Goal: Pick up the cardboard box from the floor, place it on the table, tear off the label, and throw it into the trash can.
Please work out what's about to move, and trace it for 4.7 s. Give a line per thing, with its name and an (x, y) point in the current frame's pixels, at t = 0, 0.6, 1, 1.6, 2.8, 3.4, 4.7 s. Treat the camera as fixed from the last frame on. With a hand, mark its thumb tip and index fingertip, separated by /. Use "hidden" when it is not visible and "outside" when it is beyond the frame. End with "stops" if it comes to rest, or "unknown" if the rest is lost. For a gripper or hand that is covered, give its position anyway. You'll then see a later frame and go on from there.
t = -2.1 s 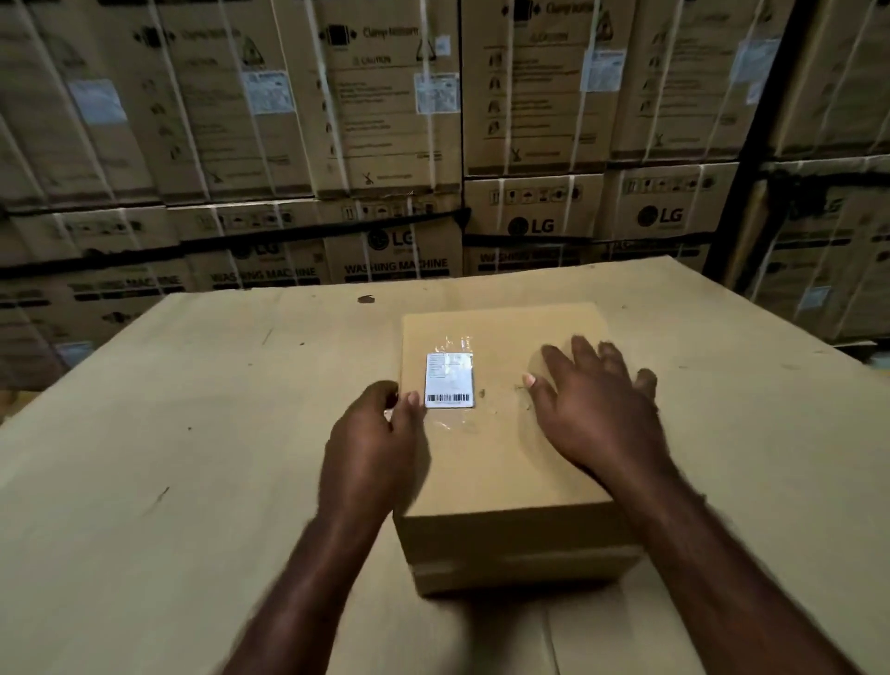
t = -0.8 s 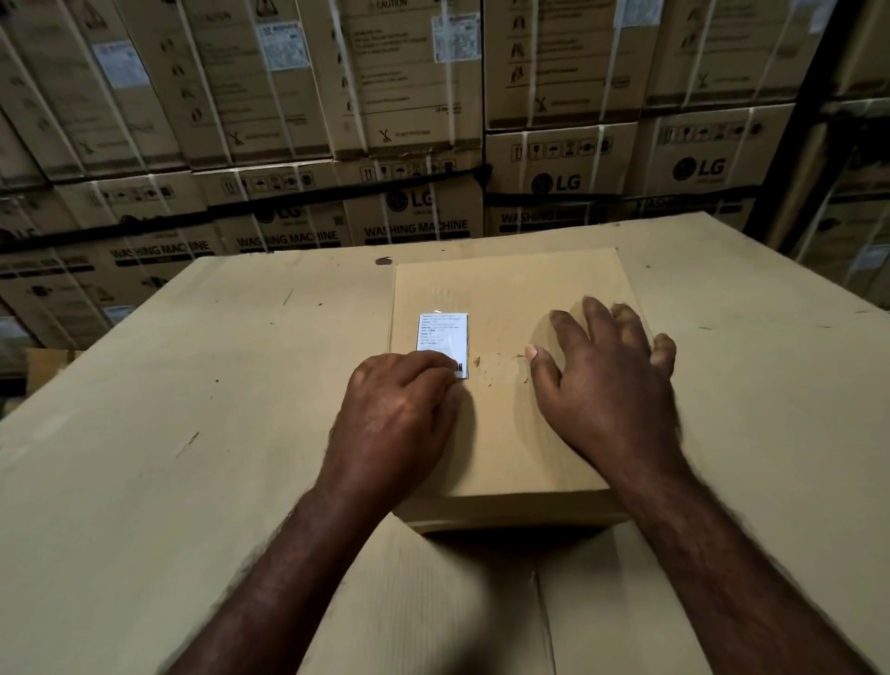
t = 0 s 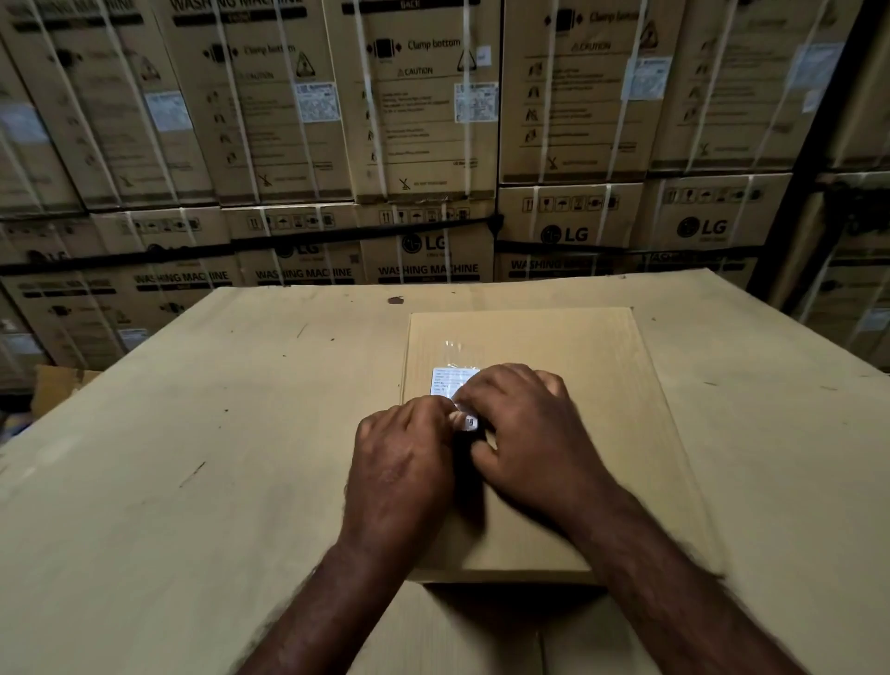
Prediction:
brown cardboard box: (549, 445) (541, 445) (542, 446) (538, 447) (545, 444) (540, 444) (528, 471)
white barcode label with dark blue back: (455, 390) (460, 385) (472, 370) (504, 351) (466, 246) (465, 246) (438, 242)
left hand: (447, 419)/(446, 433) (431, 328)/(441, 309) (426, 349)/(466, 340) (481, 369)/(496, 328) (457, 250)/(451, 261) (451, 254)/(447, 263) (429, 252)/(424, 266)
right hand: (474, 439)/(458, 403) (474, 414)/(467, 394) (496, 387)/(484, 374) (535, 362)/(520, 355) (389, 466)/(450, 410) (382, 478)/(462, 415) (543, 362)/(592, 324)

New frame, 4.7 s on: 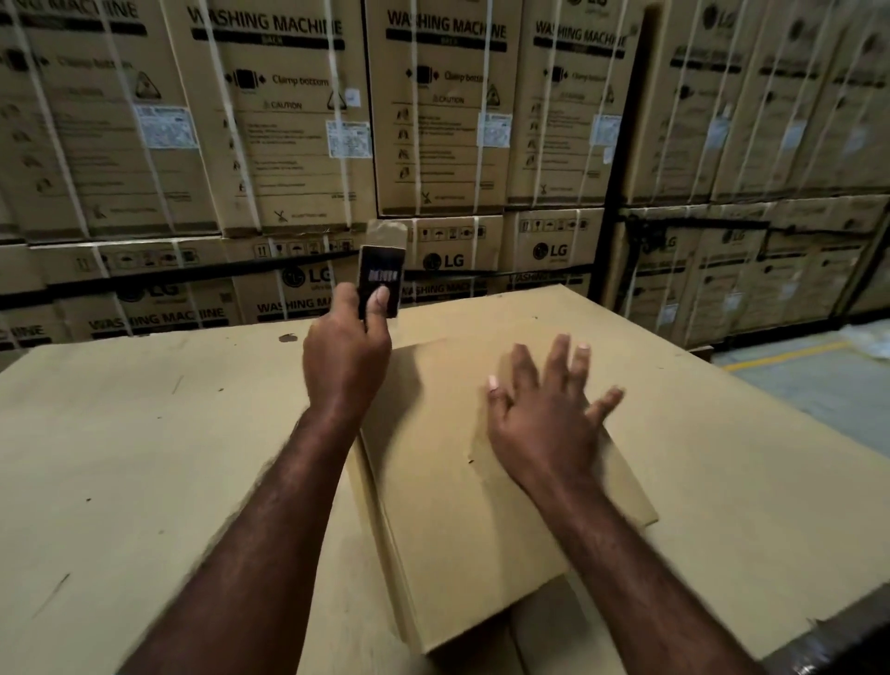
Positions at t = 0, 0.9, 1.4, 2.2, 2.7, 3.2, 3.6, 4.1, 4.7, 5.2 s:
brown cardboard box: (494, 480) (727, 432) (728, 369) (647, 317) (637, 306) (625, 296) stops
white barcode label with dark blue back: (381, 278) (668, 276) (687, 296) (610, 263) (606, 254) (712, 296) (832, 347) outside outside outside
left hand: (381, 289)/(371, 302) (672, 288)/(664, 297) (692, 303)/(682, 309) (615, 267)/(604, 275) (611, 256)/(604, 259) (713, 312)/(711, 306) (812, 362)/(817, 357) outside outside outside
right hand: (493, 379)/(524, 341) (789, 416)/(800, 413) (774, 391)/(789, 396) (682, 330)/(694, 334) (670, 311)/(678, 316) (716, 288)/(712, 291) (857, 348)/(857, 338) outside outside outside

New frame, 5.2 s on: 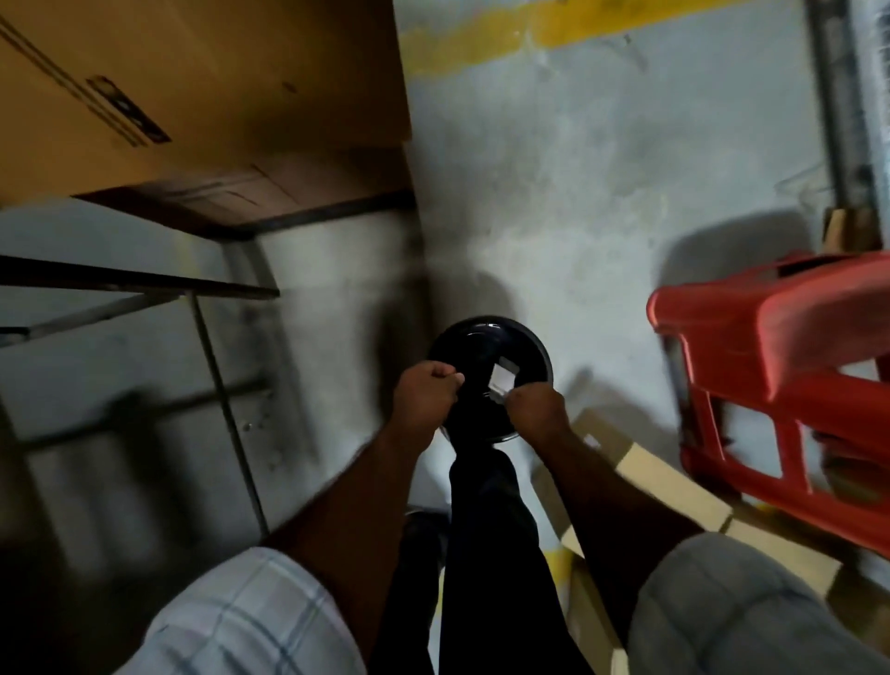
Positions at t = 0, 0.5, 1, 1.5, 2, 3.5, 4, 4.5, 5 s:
brown cardboard box: hidden hidden (741, 617) (673, 536) (809, 625) hidden hidden hidden hidden
left hand: (459, 382)/(457, 387) (506, 415)/(504, 425) (696, 589)/(682, 569) (656, 485)/(670, 444) (788, 563)/(801, 520) unknown
right hand: (517, 399)/(515, 409) (562, 446)/(548, 450) (710, 660)/(681, 638) (616, 553)/(622, 558) (838, 673)/(814, 637) unknown

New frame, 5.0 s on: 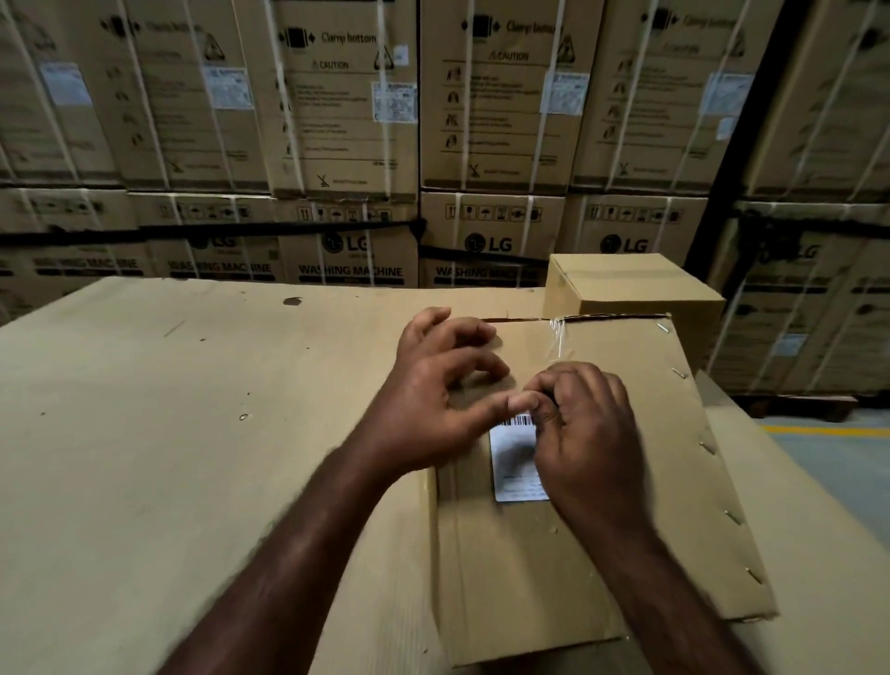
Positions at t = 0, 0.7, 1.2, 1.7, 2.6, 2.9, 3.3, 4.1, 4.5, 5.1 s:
brown cardboard box: (591, 480) (590, 490) (584, 498) (591, 479) (576, 482) (567, 466) (559, 505) (512, 382) (521, 335) (514, 316)
white barcode label with clear tape: (520, 457) (537, 469) (471, 236) (484, 282) (479, 288) (478, 285) (460, 292) (462, 308) (479, 277) (476, 264)
left hand: (523, 394)/(507, 373) (547, 437)/(535, 429) (436, 247)/(434, 234) (457, 265)/(460, 255) (453, 273)/(454, 261) (454, 271)/(454, 259) (437, 275)/(434, 272) (438, 306)/(432, 302) (457, 273)/(451, 271) (458, 257)/(454, 258)
right hand: (539, 389)/(537, 394) (594, 366)/(570, 355) (575, 379)/(563, 366) (464, 561)/(512, 476) (446, 439)/(476, 368) (465, 587)/(505, 539) (595, 426)/(677, 362) (564, 407)/(593, 405) (547, 350)/(583, 283) (549, 322)/(561, 281)

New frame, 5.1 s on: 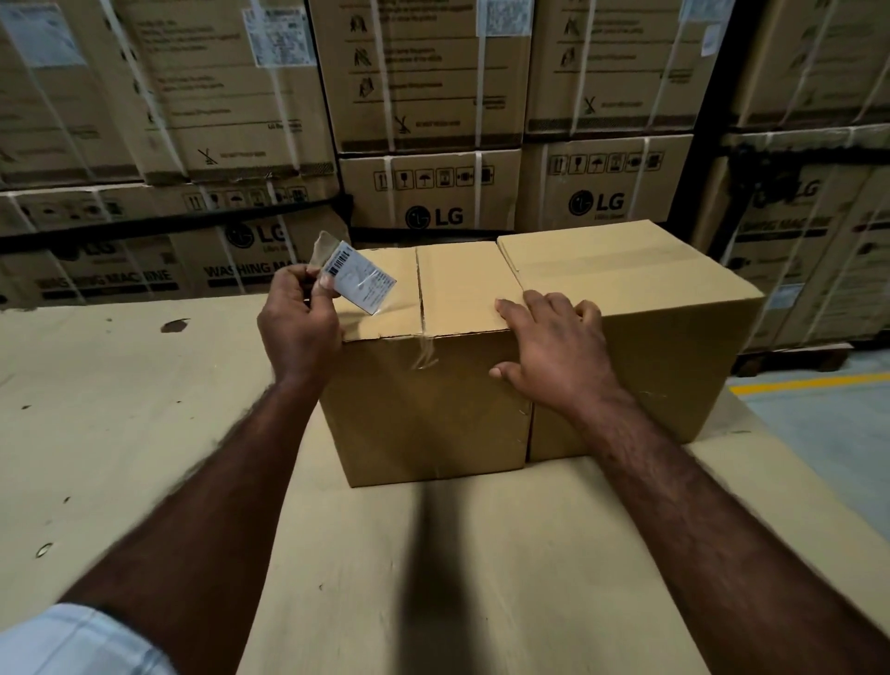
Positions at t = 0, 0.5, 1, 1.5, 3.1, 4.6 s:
brown cardboard box: (424, 365) (426, 370) (374, 468) (374, 468) hidden hidden
white barcode label with clear tape: (357, 278) (373, 266) (377, 336) (604, 596) hidden hidden
left hand: (322, 271)/(318, 272) (331, 265)/(331, 264) (314, 285)/(324, 307) (565, 599)/(580, 585) unknown
right hand: (488, 359)/(501, 289) (489, 366)/(504, 301) (382, 309)/(391, 321) (621, 594)/(624, 649) unknown

